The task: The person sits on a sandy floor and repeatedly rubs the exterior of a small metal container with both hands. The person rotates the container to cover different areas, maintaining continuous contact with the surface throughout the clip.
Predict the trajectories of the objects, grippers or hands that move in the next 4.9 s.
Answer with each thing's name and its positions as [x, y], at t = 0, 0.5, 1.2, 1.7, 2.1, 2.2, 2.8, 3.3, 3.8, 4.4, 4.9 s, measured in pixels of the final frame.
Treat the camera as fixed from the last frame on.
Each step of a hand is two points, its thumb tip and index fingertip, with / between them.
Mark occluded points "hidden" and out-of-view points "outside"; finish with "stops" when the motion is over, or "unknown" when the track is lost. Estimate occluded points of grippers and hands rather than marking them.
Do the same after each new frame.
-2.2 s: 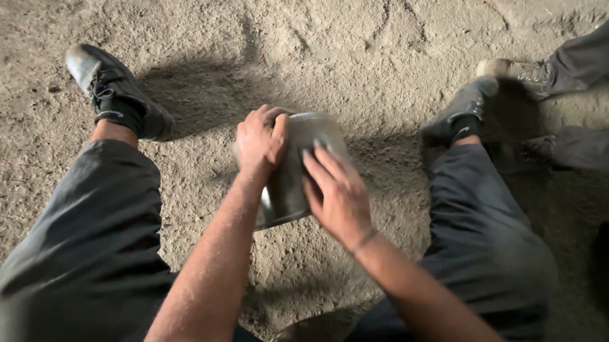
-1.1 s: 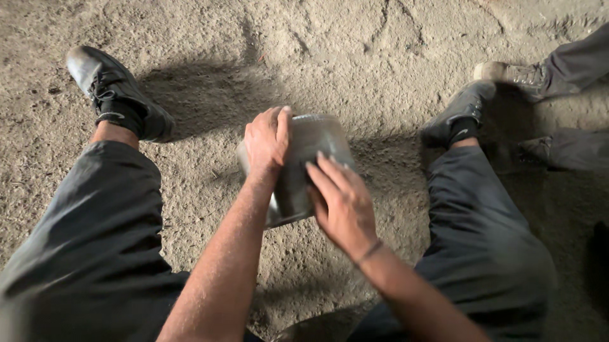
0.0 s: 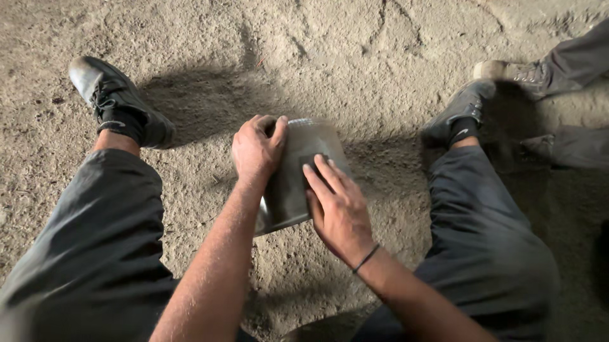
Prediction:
dark piece of sandpaper: [312, 164] [308, 162] [304, 159] [315, 138] [322, 124] [301, 131] [318, 129] [334, 146] [343, 141] [325, 123] [330, 121]
right hand: [310, 187]/[310, 162] [304, 181]/[302, 157] [303, 181]/[300, 156] [301, 181]/[297, 152] [314, 126]/[318, 108] [297, 157]/[299, 134] [311, 142]/[316, 125] [338, 141]/[339, 139] [345, 130]/[340, 139] [320, 119]/[329, 120] [321, 113]/[328, 113]

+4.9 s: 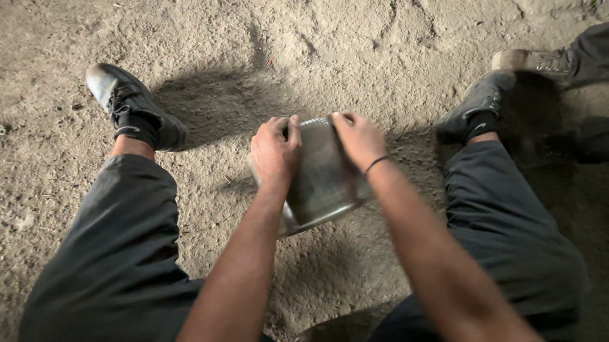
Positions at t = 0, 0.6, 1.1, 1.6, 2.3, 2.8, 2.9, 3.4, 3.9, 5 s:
dark piece of sandpaper: [343, 121] [349, 131] [358, 140] [368, 161] [373, 183] [349, 184] [369, 167] [360, 138] [347, 126] [355, 135]
left hand: [294, 115]/[289, 123] [296, 115]/[289, 123] [297, 115]/[291, 126] [299, 115]/[291, 127] [299, 116]/[289, 130] [301, 115]/[291, 126] [300, 116]/[289, 129] [297, 116]/[289, 130] [296, 114]/[289, 130] [509, 182]/[488, 106]
right hand: [334, 114]/[340, 113] [343, 128]/[349, 124] [356, 127]/[354, 136] [363, 154]/[368, 160] [363, 183]/[371, 172] [334, 193]/[358, 166] [352, 163]/[366, 154] [346, 131]/[351, 138] [335, 125]/[344, 122] [348, 127]/[352, 130]

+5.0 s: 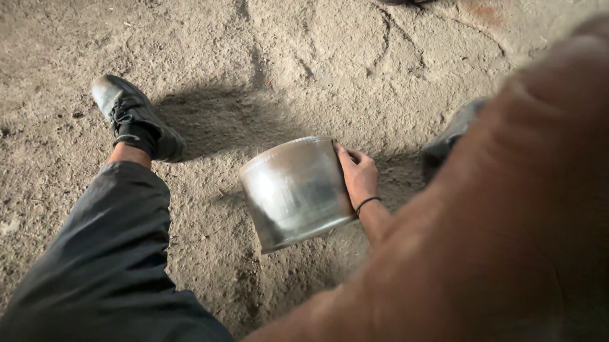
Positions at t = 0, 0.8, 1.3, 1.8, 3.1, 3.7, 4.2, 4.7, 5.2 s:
dark piece of sandpaper: [346, 155] [347, 158] [348, 156] [348, 155] [336, 148] [320, 143] [335, 141] [335, 139] [330, 144]
left hand: [470, 190]/[451, 125] [474, 184]/[453, 112] [485, 189]/[461, 107] [457, 198]/[436, 116] [295, 144]/[288, 145] [253, 146]/[253, 154] [279, 139]/[281, 137] stops
right hand: [340, 147]/[344, 150] [341, 149]/[344, 153] [339, 147]/[344, 152] [340, 146]/[344, 151] [331, 144]/[341, 140] [314, 140]/[312, 140] [326, 139]/[326, 140] [323, 138]/[327, 134] [316, 143]/[324, 131]

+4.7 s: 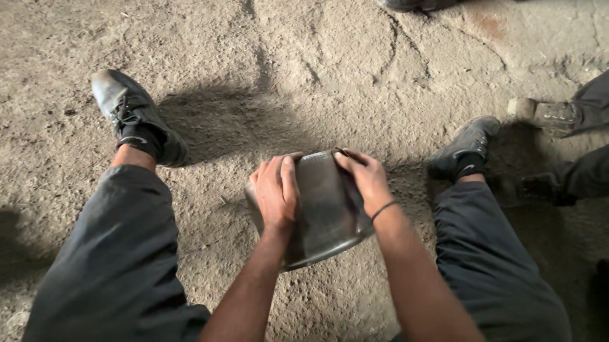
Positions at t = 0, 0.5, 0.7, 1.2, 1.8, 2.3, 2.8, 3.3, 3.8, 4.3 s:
dark piece of sandpaper: [346, 158] [342, 163] [347, 160] [355, 164] [360, 177] [356, 161] [347, 156] [337, 172] [311, 169] [307, 166]
right hand: [335, 156]/[337, 151] [328, 163]/[336, 149] [331, 160]/[335, 150] [342, 159]/[343, 156] [348, 168]/[347, 165] [343, 149]/[342, 149] [332, 154]/[338, 147] [325, 169]/[334, 157] [313, 171]/[320, 154] [304, 171]/[315, 153]

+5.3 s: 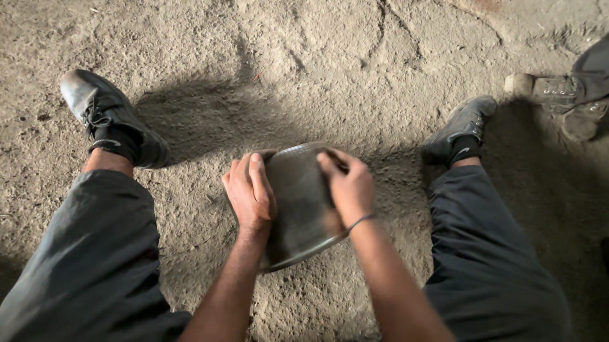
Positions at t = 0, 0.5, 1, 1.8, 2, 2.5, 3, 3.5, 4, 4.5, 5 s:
dark piece of sandpaper: [334, 161] [337, 155] [334, 155] [308, 170] [307, 173] [284, 168] [280, 176] [293, 176] [285, 174] [314, 156] [337, 161]
left hand: [256, 158]/[270, 156] [259, 157]/[273, 154] [252, 163]/[263, 158] [247, 164]/[258, 159] [248, 165]/[258, 159] [246, 167]/[256, 160] [245, 166]/[254, 162] [252, 163]/[258, 160] [252, 162]/[263, 160] [251, 164]/[257, 159] [248, 166]/[261, 160]
right hand: [320, 159]/[329, 151] [318, 149]/[326, 143] [321, 144]/[322, 142] [299, 172]/[311, 155] [294, 172]/[306, 154] [279, 173]/[288, 150] [274, 185]/[281, 162] [286, 181]/[296, 160] [282, 177]/[290, 159] [304, 158]/[309, 148] [333, 157]/[330, 156]

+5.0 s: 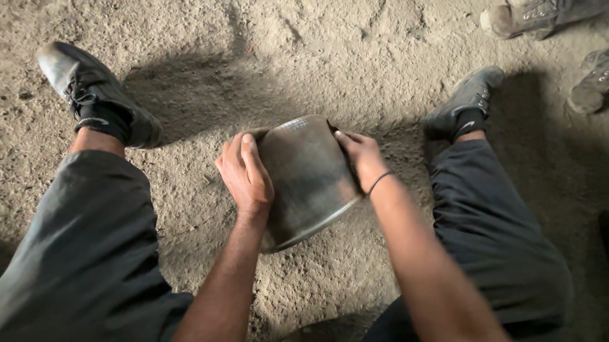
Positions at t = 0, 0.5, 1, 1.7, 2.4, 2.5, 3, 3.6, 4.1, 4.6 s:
metal pot: [293, 182] [294, 182] [291, 183] [288, 186] [277, 189] [279, 192] [299, 181] [264, 188] stops
dark piece of sandpaper: [339, 135] [328, 146] [292, 149] [313, 122] hidden hidden hidden [297, 164] [278, 158] hidden
left hand: [246, 139]/[259, 133] [246, 139]/[261, 133] [242, 140]/[259, 135] [236, 145]/[249, 139] [197, 157]/[209, 161] [201, 160]/[214, 163] [234, 143]/[241, 143] [239, 138]/[237, 139] [246, 136]/[240, 136] [242, 137]/[242, 134]
right hand: [335, 131]/[332, 130] [317, 147]/[322, 131] [295, 167]/[290, 143] [311, 126]/[313, 117] [331, 175]/[318, 176] [335, 176]/[321, 180] [356, 154]/[357, 153] [302, 180]/[299, 162] [275, 179]/[279, 151] [274, 201]/[275, 172]

